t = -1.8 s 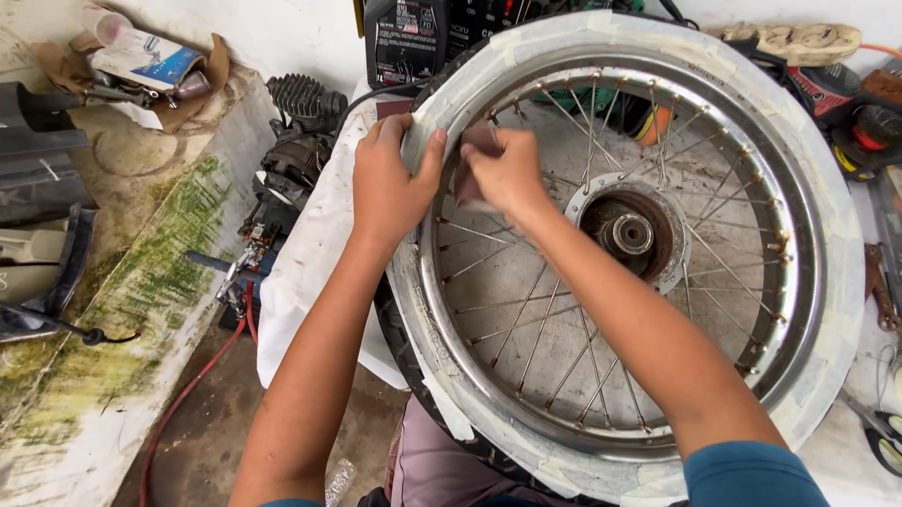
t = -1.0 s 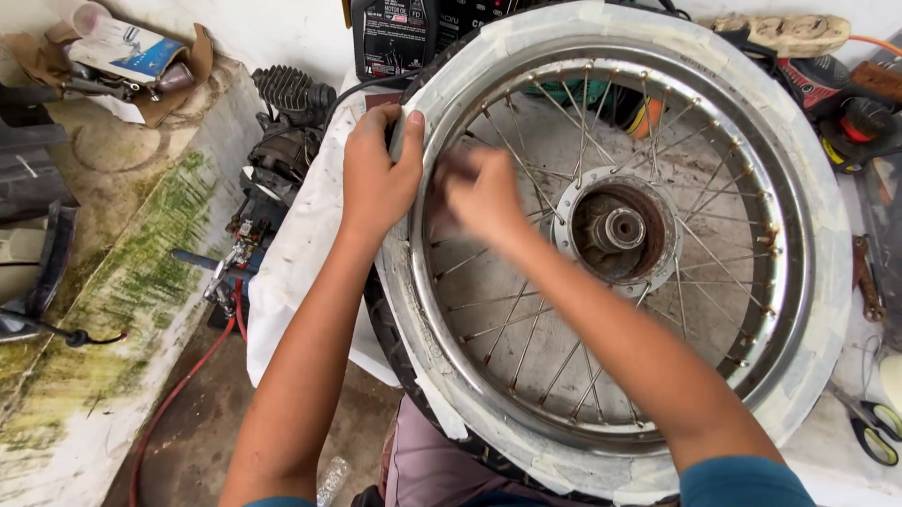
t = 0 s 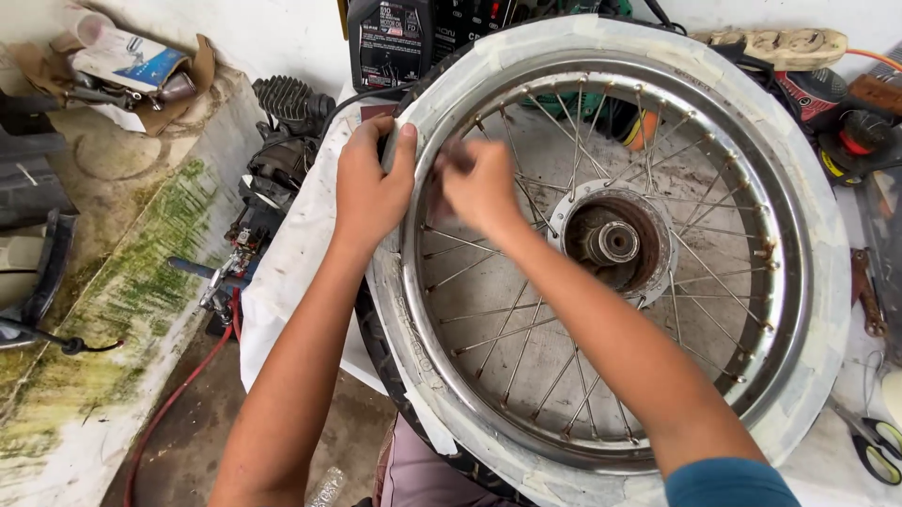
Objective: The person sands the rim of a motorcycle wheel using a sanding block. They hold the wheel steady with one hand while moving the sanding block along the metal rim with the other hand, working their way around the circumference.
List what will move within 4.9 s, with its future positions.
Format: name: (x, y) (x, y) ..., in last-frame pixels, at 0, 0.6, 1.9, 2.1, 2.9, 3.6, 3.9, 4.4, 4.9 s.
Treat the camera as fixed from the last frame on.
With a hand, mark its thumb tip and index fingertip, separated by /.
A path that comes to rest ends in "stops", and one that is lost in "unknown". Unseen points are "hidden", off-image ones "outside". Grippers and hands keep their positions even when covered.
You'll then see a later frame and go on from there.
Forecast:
reddish-brown folded sandpaper: (447, 180) (469, 141) (454, 169) (488, 119) (458, 156) (456, 171) (572, 89) (568, 220) (540, 206)
left hand: (407, 123)/(395, 121) (406, 123)/(399, 119) (406, 126)/(395, 120) (405, 126)/(394, 120) (409, 126)/(396, 119) (406, 123)/(393, 117) (405, 127)/(393, 117) (504, 207)/(508, 175) (499, 173)/(507, 167)
right hand: (432, 162)/(436, 169) (462, 122)/(459, 123) (450, 142)/(448, 145) (481, 105)/(482, 106) (448, 138)/(448, 143) (431, 159)/(434, 156) (570, 63)/(569, 62) (555, 210)/(550, 183) (554, 268)/(536, 224)

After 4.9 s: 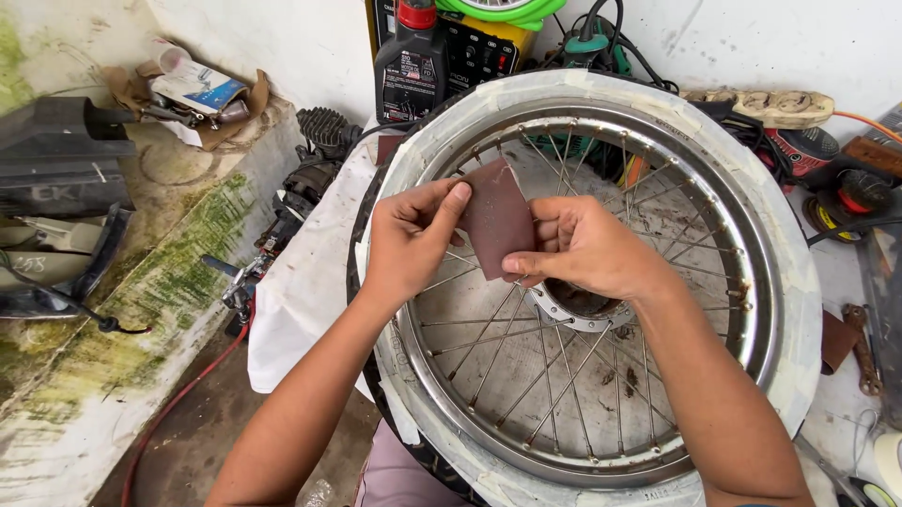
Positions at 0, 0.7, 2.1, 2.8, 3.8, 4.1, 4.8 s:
reddish-brown folded sandpaper: (498, 220) (538, 203) (438, 200) (453, 150) hidden hidden hidden
left hand: (464, 189)/(473, 186) (465, 206)/(454, 171) (448, 178)/(433, 148) (440, 175)/(441, 157) (428, 177)/(440, 154) (475, 137)/(492, 119) (516, 122)/(506, 115)
right hand: (505, 273)/(496, 236) (543, 204)/(545, 192) (452, 177)/(457, 193) (512, 166)/(505, 124) (692, 150)/(728, 125) stops

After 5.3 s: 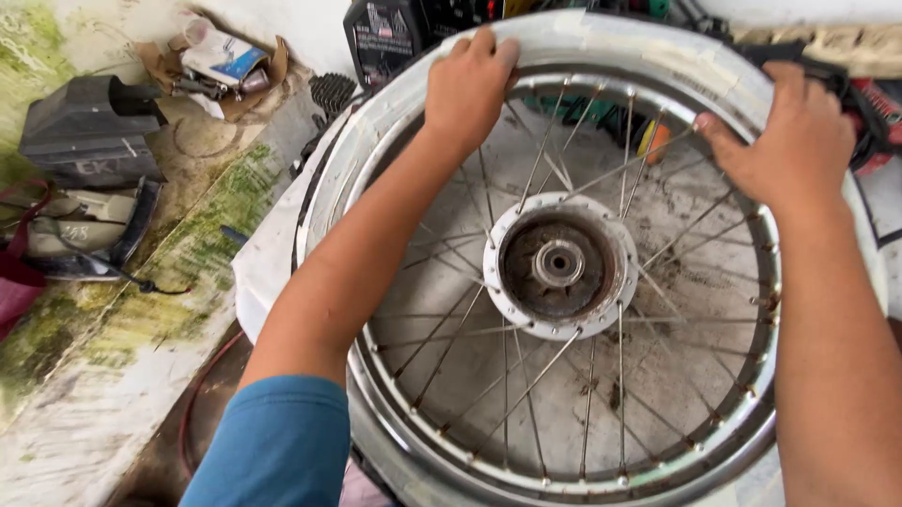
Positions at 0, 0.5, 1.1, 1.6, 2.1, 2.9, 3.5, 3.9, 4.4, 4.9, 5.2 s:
reddish-brown folded sandpaper: hidden hidden (486, 79) (446, 112) (404, 147) hidden hidden (432, 111) (410, 125) (406, 123) (501, 67)
left hand: (512, 70)/(502, 58) (489, 77)/(475, 67) (494, 79)/(485, 62) (444, 105)/(432, 94) (399, 138)/(391, 142) (467, 78)/(471, 75) (447, 97)/(474, 72) (436, 110)/(421, 102) (420, 135)/(397, 121) (419, 134)/(393, 123) (504, 79)/(488, 54)
right hand: (702, 118)/(769, 72) (699, 114)/(769, 71) (701, 111)/(770, 65) (703, 114)/(772, 67) (709, 112)/(772, 64) (740, 92)/(777, 61) stops

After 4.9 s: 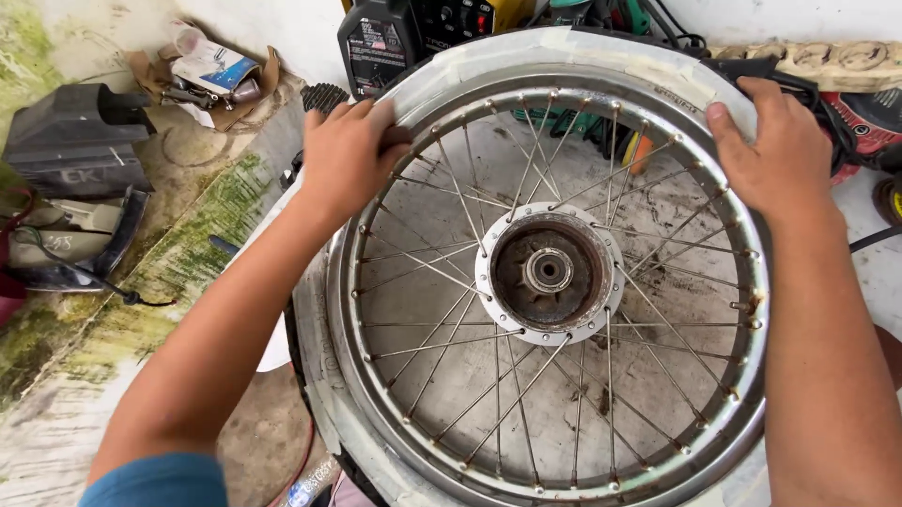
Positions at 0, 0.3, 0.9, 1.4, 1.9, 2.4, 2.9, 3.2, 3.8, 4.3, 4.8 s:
reddish-brown folded sandpaper: (396, 137) (488, 84) (501, 78) (454, 100) (413, 127) (401, 134) (449, 99) (493, 81) (502, 80) (465, 89) (419, 111)
left hand: (408, 147)/(384, 136) (491, 95)/(475, 71) (506, 86)/(495, 60) (462, 110)/(446, 80) (425, 133)/(399, 112) (414, 139)/(387, 129) (459, 112)/(448, 83) (500, 94)/(488, 66) (516, 89)/(500, 68) (477, 99)/(457, 82) (432, 119)/(412, 111)
right hand: (716, 106)/(743, 84) (716, 109)/(742, 85) (711, 111)/(742, 84) (705, 114)/(744, 85) (700, 113)/(740, 84) (704, 113)/(738, 84) (701, 118)/(735, 85) (692, 114)/(737, 82) (685, 115)/(734, 80) stops

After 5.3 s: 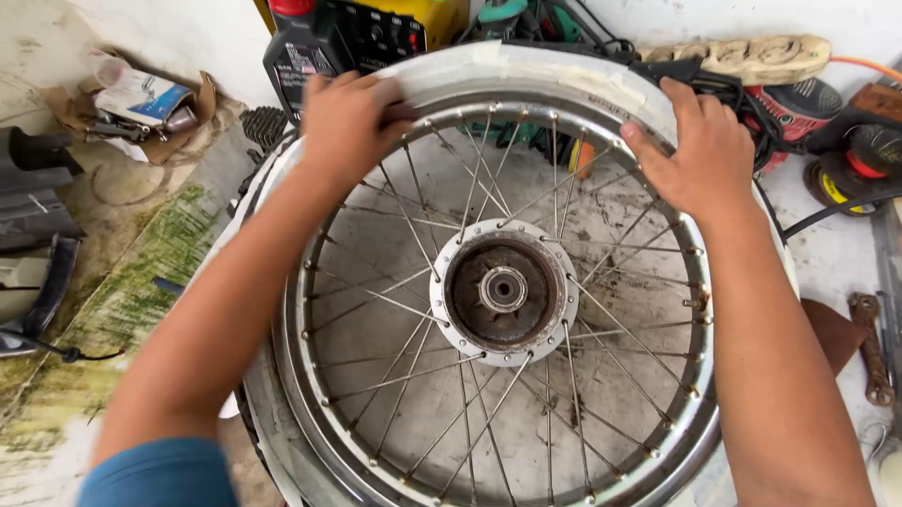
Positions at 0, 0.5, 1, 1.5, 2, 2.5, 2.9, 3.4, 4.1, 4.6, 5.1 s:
reddish-brown folded sandpaper: (397, 113) (463, 92) (512, 98) (451, 103) (389, 130) (391, 128) (462, 107) (409, 136) (386, 149) (371, 157) hidden
left hand: (408, 124)/(402, 112) (471, 104)/(461, 84) (514, 92)/(508, 81) (458, 95)/(457, 92) (398, 122)/(396, 122) (389, 122)/(399, 122) (464, 96)/(466, 97) (399, 125)/(396, 136) (360, 150)/(377, 144) (347, 154)/(351, 157) (352, 161)/(370, 147)

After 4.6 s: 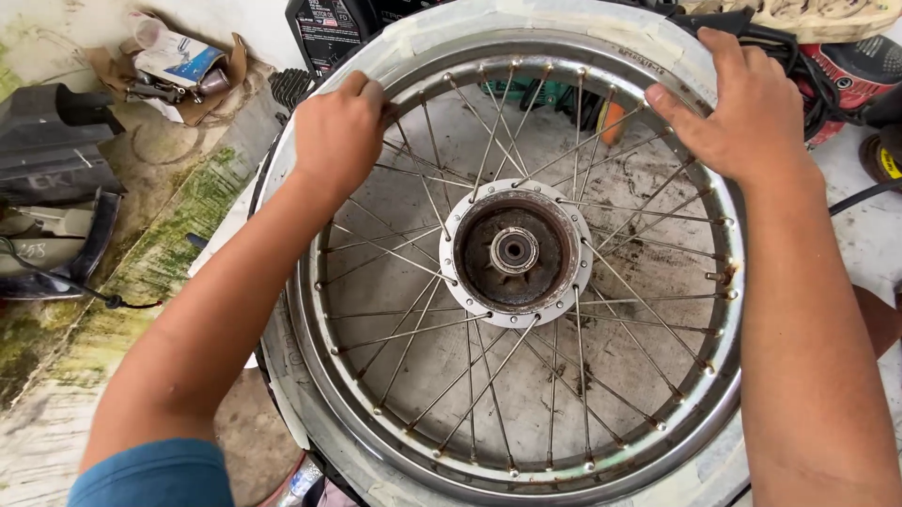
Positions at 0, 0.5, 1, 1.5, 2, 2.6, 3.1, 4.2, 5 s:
reddish-brown folded sandpaper: (388, 111) hidden hidden hidden hidden hidden hidden (364, 124) (251, 72)
left hand: (364, 107)/(367, 110) (369, 116)/(387, 102) (425, 77)/(442, 68) (429, 72)/(452, 64) (404, 87)/(425, 78) (380, 97)/(397, 85) (404, 84)/(422, 71) (365, 114)/(350, 118) (299, 58)/(250, 72)
right hand: (656, 92)/(703, 31) (659, 95)/(702, 33) (660, 100)/(703, 36) (650, 101)/(705, 36) (655, 100)/(705, 35) (657, 101)/(708, 35) (666, 100)/(711, 37) (675, 91)/(715, 34) (626, 70)/(644, 44)

